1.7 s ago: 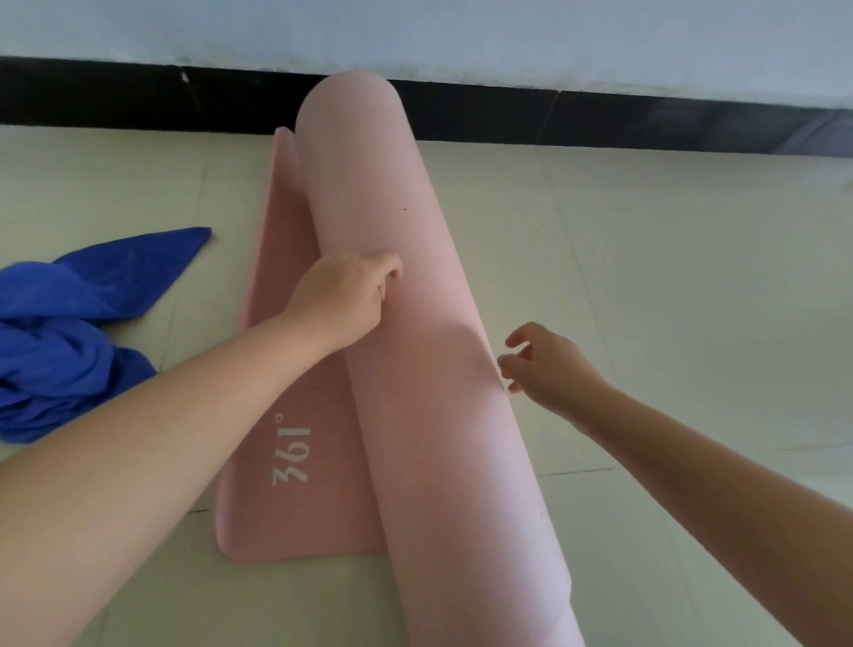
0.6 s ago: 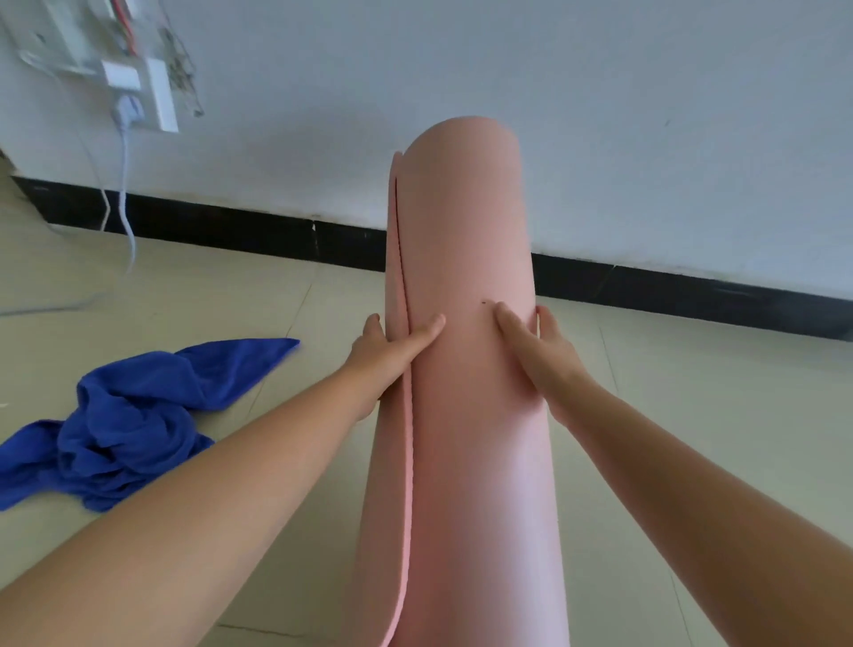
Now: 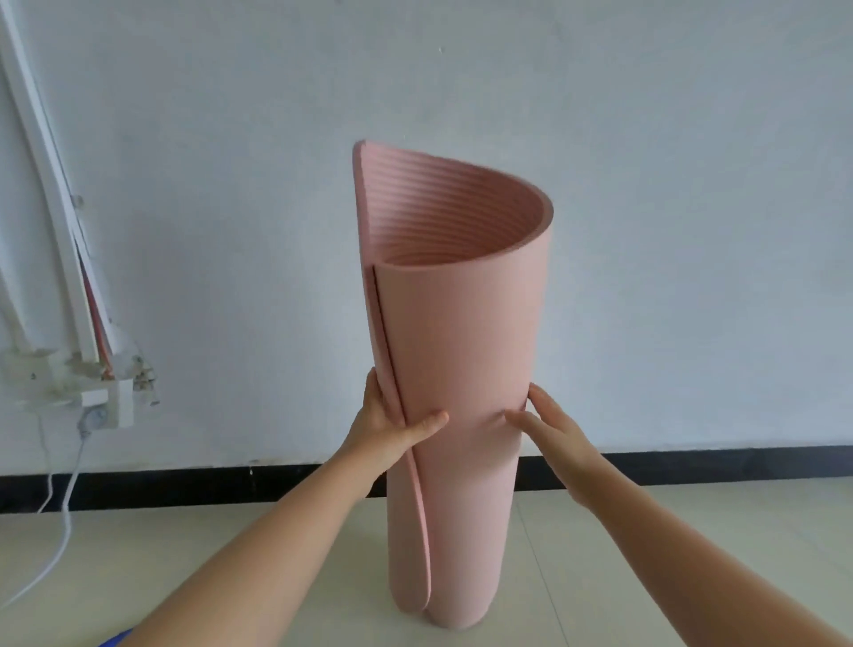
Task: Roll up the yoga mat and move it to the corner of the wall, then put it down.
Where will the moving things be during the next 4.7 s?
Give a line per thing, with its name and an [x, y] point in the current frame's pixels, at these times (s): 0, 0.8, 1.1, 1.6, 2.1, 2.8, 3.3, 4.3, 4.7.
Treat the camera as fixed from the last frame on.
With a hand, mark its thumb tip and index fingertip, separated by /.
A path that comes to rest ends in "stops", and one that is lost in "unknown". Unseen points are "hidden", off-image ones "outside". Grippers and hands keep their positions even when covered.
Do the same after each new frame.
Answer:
pink yoga mat: [453, 394] [500, 395] [498, 397] [577, 319] outside hidden outside outside outside
left hand: [448, 408]/[393, 351] [420, 285]/[423, 318] [473, 283]/[446, 309] [524, 316]/[482, 306] outside outside outside outside outside
right hand: [498, 402]/[491, 387] [556, 303]/[565, 309] [540, 310]/[552, 317] [613, 333]/[626, 345] outside unknown

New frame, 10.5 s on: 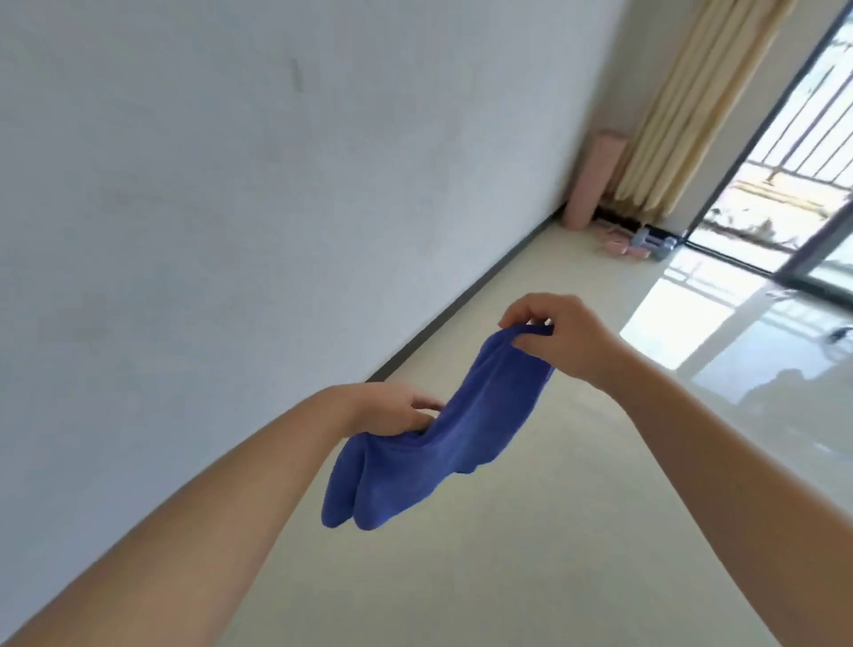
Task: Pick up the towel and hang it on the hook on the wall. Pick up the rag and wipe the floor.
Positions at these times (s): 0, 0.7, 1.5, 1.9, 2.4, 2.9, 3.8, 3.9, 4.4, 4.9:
blue towel: [446, 434] [820, 249] [792, 78] [750, 35] [706, 2] outside outside outside hidden hidden
left hand: [437, 426]/[461, 434] [820, 154]/[814, 149] outside outside outside outside outside outside [663, 10]/outside [748, 131]/[750, 130]
right hand: [516, 335]/[493, 326] outside outside outside outside outside outside outside [660, 3]/outside [725, 122]/[704, 116]

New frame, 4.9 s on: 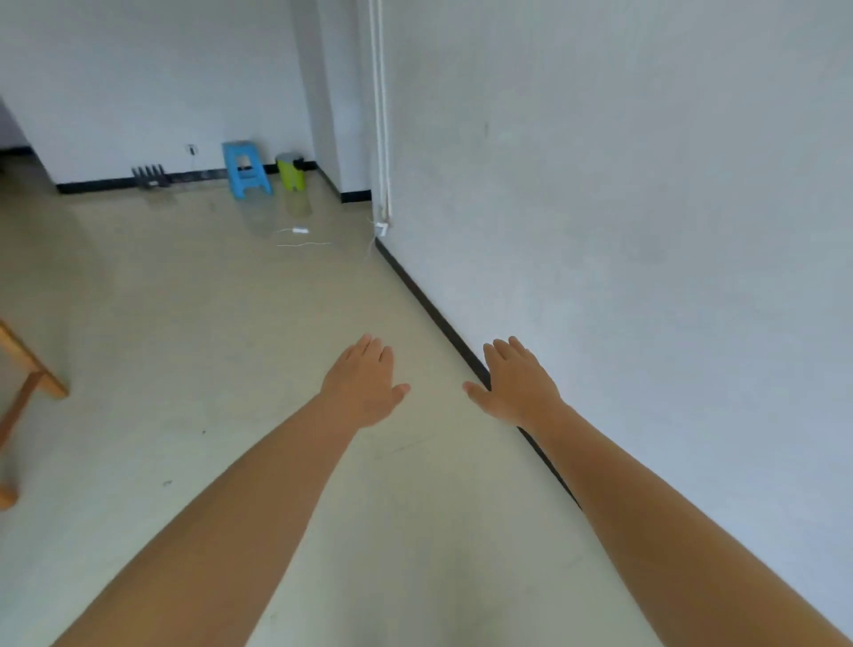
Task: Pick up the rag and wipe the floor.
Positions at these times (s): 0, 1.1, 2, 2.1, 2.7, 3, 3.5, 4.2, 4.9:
left hand: [408, 375]/[390, 334] [205, 155]/[196, 146] [202, 100]/[195, 93] [202, 97]/[195, 90] [211, 91]/[206, 87] [210, 91]/[204, 87] [218, 101]/[215, 99] [236, 145]/[237, 142] [240, 135]/[240, 138]
right hand: [463, 378]/[485, 340] [233, 154]/[244, 149] [219, 100]/[225, 98] [218, 98]/[224, 95] [227, 91]/[231, 89] [227, 90]/[231, 89] [238, 102]/[240, 102] [250, 144]/[249, 142] [251, 136]/[252, 139]

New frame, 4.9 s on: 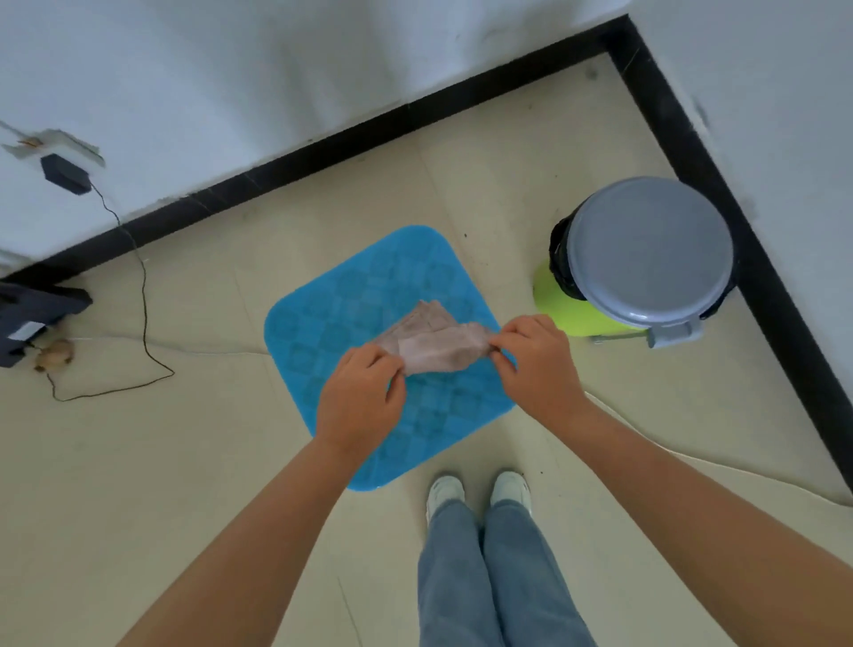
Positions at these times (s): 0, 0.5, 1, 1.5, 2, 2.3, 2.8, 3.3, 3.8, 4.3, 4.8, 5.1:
small grey rag: [435, 341] outside hidden hidden hidden hidden hidden hidden outside outside outside outside
left hand: [397, 378]/[394, 389] [841, 509]/[791, 483] unknown
right hand: [494, 358]/[492, 369] outside unknown

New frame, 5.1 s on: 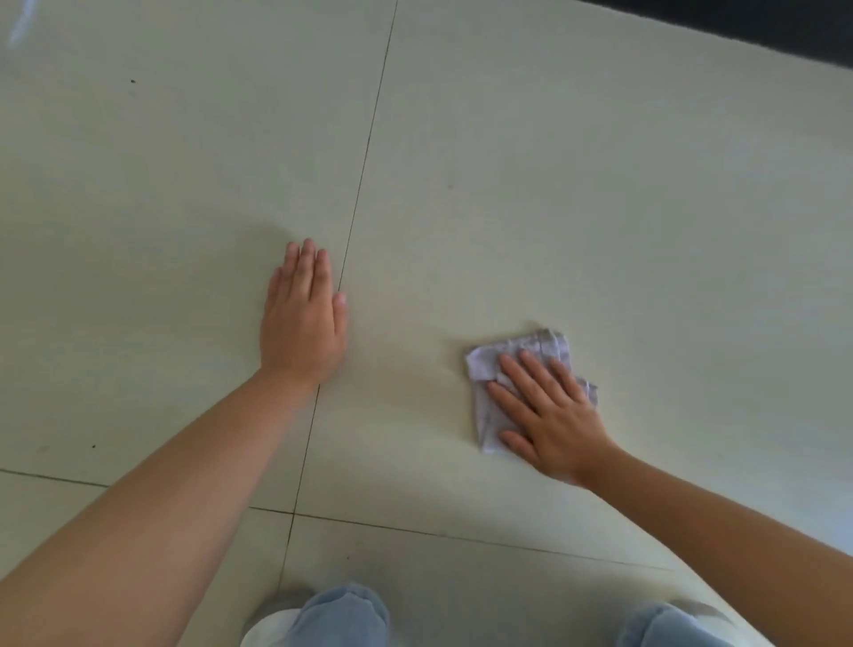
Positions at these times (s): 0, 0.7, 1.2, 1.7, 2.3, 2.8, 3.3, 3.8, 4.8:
small grey rag: [525, 391] [690, 432] [636, 447] [637, 270] [596, 246] [745, 324] [656, 287] [514, 238] [615, 374]
left hand: [335, 291]/[313, 264] [492, 313]/[469, 277] [499, 304]/[471, 273] [505, 273]/[466, 239] [487, 239]/[459, 218] [438, 221]/[417, 172] [405, 203]/[371, 180] [403, 195]/[368, 180] [414, 193]/[396, 131]
right hand: [496, 407]/[496, 374] [650, 433]/[680, 394] [598, 439]/[604, 421] [601, 268]/[621, 246] [559, 246]/[574, 215] [705, 306]/[741, 287] [614, 285]/[618, 268] [494, 242]/[483, 236] [577, 364]/[590, 349]

